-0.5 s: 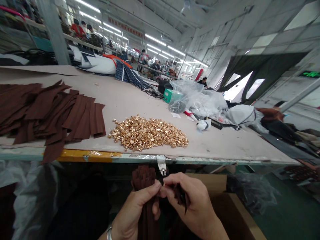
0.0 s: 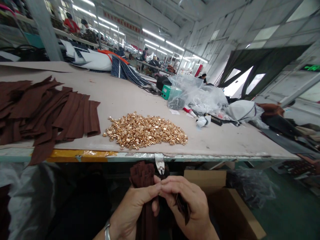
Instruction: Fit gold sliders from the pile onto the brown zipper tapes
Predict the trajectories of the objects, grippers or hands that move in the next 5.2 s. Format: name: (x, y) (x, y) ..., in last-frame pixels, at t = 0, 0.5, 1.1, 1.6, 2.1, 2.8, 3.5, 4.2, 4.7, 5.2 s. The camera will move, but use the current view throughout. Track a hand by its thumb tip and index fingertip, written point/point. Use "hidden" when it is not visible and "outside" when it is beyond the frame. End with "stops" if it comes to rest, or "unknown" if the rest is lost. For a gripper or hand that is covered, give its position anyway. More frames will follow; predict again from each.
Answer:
bundle of brown zipper tapes: (143, 181) (140, 179) (143, 190) (136, 185) (142, 185) (140, 174) (141, 171) stops
bundle of brown zipper tapes with sliders: (183, 208) (179, 190) (175, 196) (182, 217) (187, 202) (177, 205) (176, 202) stops
gold zipper slider: (161, 179) (161, 175) (162, 169) stops
brown zipper tape: hidden hidden hidden (157, 208) (162, 213) (162, 202) (162, 199) (161, 196) stops
left hand: (163, 185)/(160, 198) (159, 184)/(160, 185) (162, 212)/(163, 199) (160, 190)/(152, 185) (160, 187)/(157, 196) (159, 175)/(156, 190) (162, 173)/(160, 183) (162, 170)/(159, 177) (160, 173)/(156, 181) (161, 172)/(158, 180)
right hand: (167, 194)/(161, 193) (165, 179)/(164, 174) (154, 203)/(158, 197) (166, 189)/(166, 189) (169, 192)/(168, 190) (169, 176)/(172, 186) (166, 174)/(168, 184) (165, 168)/(166, 179) (166, 172)/(166, 184) (164, 170)/(166, 181)

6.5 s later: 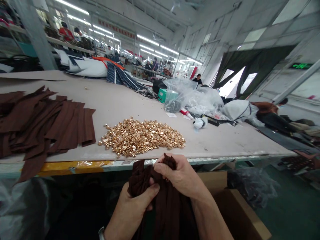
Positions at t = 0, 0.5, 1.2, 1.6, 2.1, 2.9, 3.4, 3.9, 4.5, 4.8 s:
bundle of brown zipper tapes: (140, 181) (147, 194) (139, 188) (139, 189) (138, 185) (145, 193) (133, 193) (136, 191) (139, 183) (140, 177)
bundle of brown zipper tapes with sliders: (173, 203) (185, 202) (177, 184) (177, 195) (175, 198) (172, 204) (181, 209) (181, 226) (180, 218) (177, 213)
gold zipper slider: hidden hidden hidden (158, 188) (158, 178) (160, 175) stops
brown zipper tape: hidden hidden hidden hidden hidden hidden (158, 220) (157, 226) (162, 217) (162, 212)
left hand: (158, 184)/(154, 186) (167, 201)/(161, 204) (159, 190)/(155, 196) (158, 190)/(159, 209) (158, 183)/(155, 205) (170, 214)/(164, 195) (153, 194)/(149, 190) (156, 194)/(151, 205) (158, 186)/(157, 200) (159, 185)/(159, 195)
right hand: (155, 165)/(157, 171) (169, 178)/(176, 178) (172, 148)/(172, 147) (161, 187)/(158, 191) (165, 189)/(157, 185) (151, 211)/(156, 205) (165, 194)/(166, 202) (168, 214)/(161, 211) (169, 184)/(168, 196) (168, 184)/(172, 191)

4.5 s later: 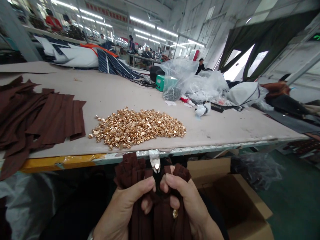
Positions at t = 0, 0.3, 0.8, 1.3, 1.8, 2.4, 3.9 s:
bundle of brown zipper tapes: (133, 176) (134, 169) (136, 165) (136, 165) (135, 163) (133, 165) (136, 168)
bundle of brown zipper tapes with sliders: (178, 210) (176, 205) (174, 202) (174, 201) (172, 198) (173, 202) (170, 184)
brown zipper tape: (159, 210) (159, 205) (157, 200) (157, 199) (157, 197) (156, 198) (159, 184)
left hand: (154, 178)/(154, 193) (156, 177)/(156, 188) (157, 175)/(158, 183) (159, 173)/(159, 180) (159, 170)/(157, 179) (157, 171)/(151, 181) (155, 168)/(151, 176)
right hand: (167, 176)/(166, 187) (165, 175)/(170, 182) (162, 173)/(164, 184) (162, 171)/(165, 182) (160, 166)/(163, 179) (161, 171)/(165, 181) (160, 142)/(164, 150)

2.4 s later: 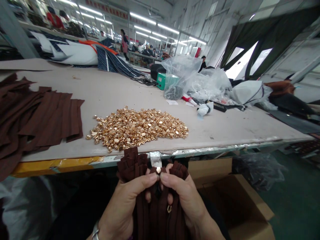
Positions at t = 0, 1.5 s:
bundle of brown zipper tapes with sliders: (176, 210) (173, 190)
brown zipper tape: (158, 205) (160, 190)
left hand: (159, 176)/(153, 186) (157, 172)/(152, 180)
right hand: (163, 175)/(167, 186) (162, 144)/(166, 152)

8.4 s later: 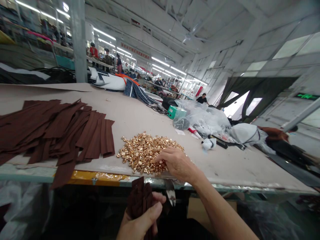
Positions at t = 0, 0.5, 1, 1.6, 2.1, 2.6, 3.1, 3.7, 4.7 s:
bundle of brown zipper tapes: (141, 202) (136, 201) (136, 204) (150, 211) (152, 215) (159, 223) (156, 220) (155, 209) (155, 197)
gold zipper slider: hidden hidden hidden (179, 209) (172, 200) stops
brown zipper tape: hidden hidden hidden hidden hidden hidden outside outside (175, 231)
left hand: (162, 199)/(161, 193) (158, 197)/(154, 196) (157, 202)/(154, 201) (170, 216)/(168, 213) (175, 226)/(170, 220) outside/(177, 229) (180, 231)/(173, 229) (174, 216)/(171, 227) (174, 204)/(168, 216)
right hand: (167, 159)/(155, 163) (161, 180)/(159, 177) (162, 176)/(162, 181) (182, 215)/(186, 216) (177, 205)/(176, 202) outside (181, 226)/(183, 235) (185, 231)/(181, 236) (179, 204)/(184, 216)

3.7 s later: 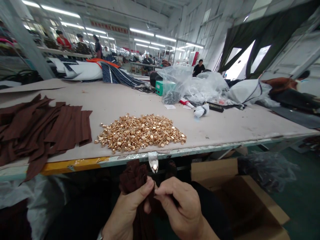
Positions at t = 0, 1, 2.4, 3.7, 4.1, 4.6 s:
bundle of brown zipper tapes: (134, 180) (134, 170) (131, 168) stops
brown zipper tape: (155, 203) (155, 193) (152, 193) (153, 192) (152, 192) (151, 190)
left hand: (153, 182)/(152, 191) (154, 172)/(150, 182) (152, 170)/(150, 180) (152, 170)/(151, 178) (153, 170)/(151, 177) (154, 168)/(151, 174)
right hand: (162, 192)/(156, 197) (159, 171)/(166, 180) (158, 169)/(162, 178) (158, 169)/(162, 178) (158, 168)/(162, 177) (157, 166)/(160, 176)

